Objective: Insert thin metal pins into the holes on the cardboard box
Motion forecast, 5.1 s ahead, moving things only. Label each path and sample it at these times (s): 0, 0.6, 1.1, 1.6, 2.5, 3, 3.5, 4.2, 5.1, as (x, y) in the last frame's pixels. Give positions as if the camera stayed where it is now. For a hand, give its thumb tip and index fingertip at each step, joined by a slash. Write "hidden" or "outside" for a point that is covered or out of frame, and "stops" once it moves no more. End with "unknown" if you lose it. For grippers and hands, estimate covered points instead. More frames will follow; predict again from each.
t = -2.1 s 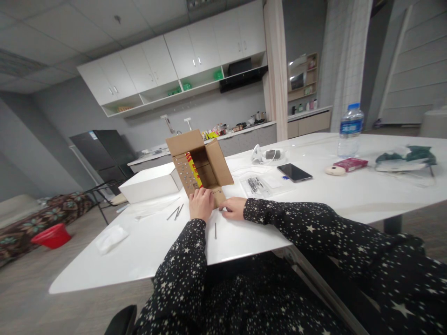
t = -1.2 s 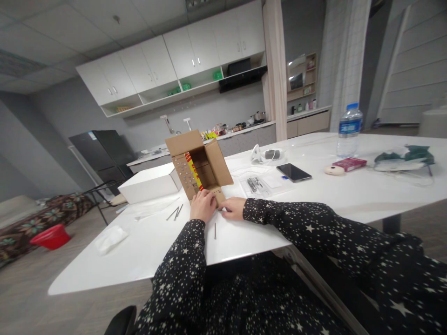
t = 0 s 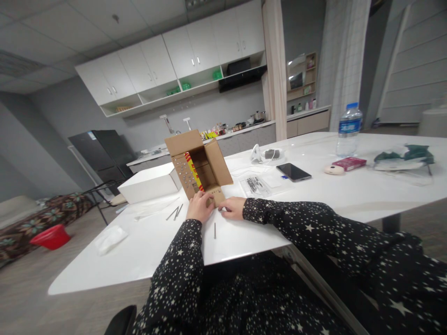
thin metal pin: (214, 231) (214, 231) (215, 232) (216, 215) (221, 207) (221, 206) (221, 206) (221, 206) (221, 202)
left hand: (213, 203)/(213, 199) (202, 199)/(204, 197) (201, 199)/(203, 197) (211, 201)/(212, 201) (221, 209)/(218, 211) (220, 202)/(218, 204) (219, 208)/(220, 208) (219, 201)/(219, 202) (221, 202)/(221, 201)
right hand: (224, 214)/(219, 212) (223, 215)/(218, 213) (218, 227)/(217, 225) (221, 214)/(224, 214) (224, 207)/(227, 207) (225, 206)/(224, 207) (225, 207)/(226, 208) (225, 205)/(222, 204) (223, 202)/(216, 199)

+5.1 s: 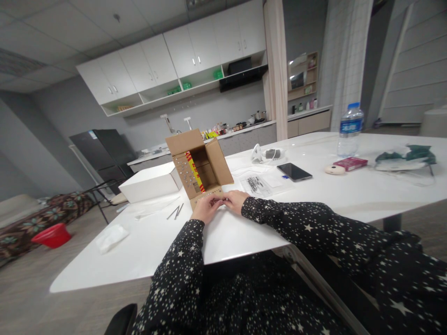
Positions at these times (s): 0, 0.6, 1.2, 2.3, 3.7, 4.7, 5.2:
left hand: (221, 201)/(222, 201) (216, 197)/(214, 198) (214, 196)/(214, 196) (212, 195)/(212, 194) stops
right hand: (223, 202)/(217, 199) (225, 207)/(223, 204) stops

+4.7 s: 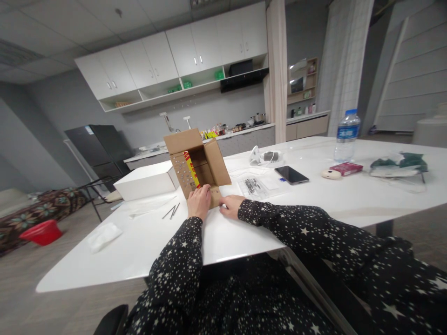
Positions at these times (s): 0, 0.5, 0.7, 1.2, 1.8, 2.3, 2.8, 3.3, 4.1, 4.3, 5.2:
left hand: (209, 192)/(209, 188) (209, 193)/(210, 191) (210, 194)/(211, 193) (211, 195)/(212, 194) (211, 196)/(212, 194) (209, 197)/(210, 195) (206, 196)/(206, 195) (201, 195)/(202, 195) (194, 196)/(195, 196) (194, 198)/(196, 197) (194, 202)/(196, 199)

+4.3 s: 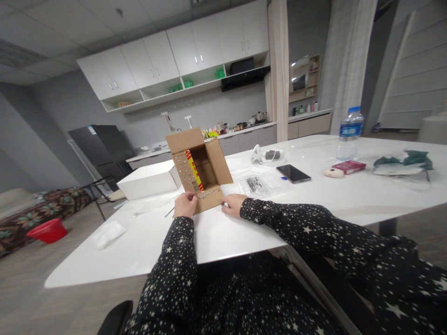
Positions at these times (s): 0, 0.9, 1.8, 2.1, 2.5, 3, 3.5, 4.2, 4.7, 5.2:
left hand: (195, 197)/(197, 196) (195, 200)/(197, 198) (197, 199)/(200, 196) (198, 199)/(199, 196) (198, 200)/(199, 199) (194, 194)/(194, 193) (207, 202)/(206, 202) (211, 207)/(213, 207) stops

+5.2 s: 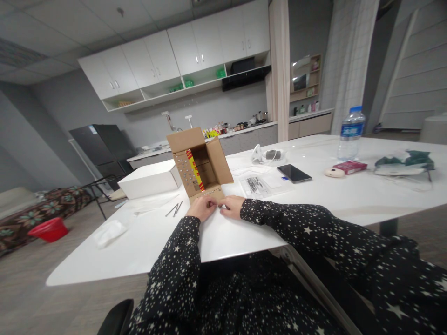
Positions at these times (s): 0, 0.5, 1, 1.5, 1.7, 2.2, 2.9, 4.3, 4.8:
left hand: (214, 206)/(216, 206) (208, 199)/(208, 197) (201, 196)/(200, 195) (201, 197)/(200, 197) (200, 198)/(199, 198) (200, 197)/(199, 198) (201, 198)/(200, 197) (214, 204)/(215, 204) (215, 207)/(217, 206)

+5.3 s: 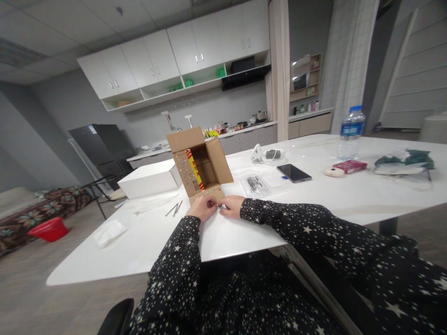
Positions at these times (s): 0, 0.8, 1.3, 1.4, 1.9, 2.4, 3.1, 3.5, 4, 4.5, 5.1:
left hand: (214, 207)/(217, 206) (208, 198)/(208, 196) (205, 197)/(204, 195) (203, 197)/(203, 196) (202, 196)/(202, 195) (201, 196)/(200, 197) (200, 196)/(201, 195) (202, 196)/(201, 195) (201, 193)/(199, 193) (208, 195)/(207, 194) (215, 203)/(214, 203)

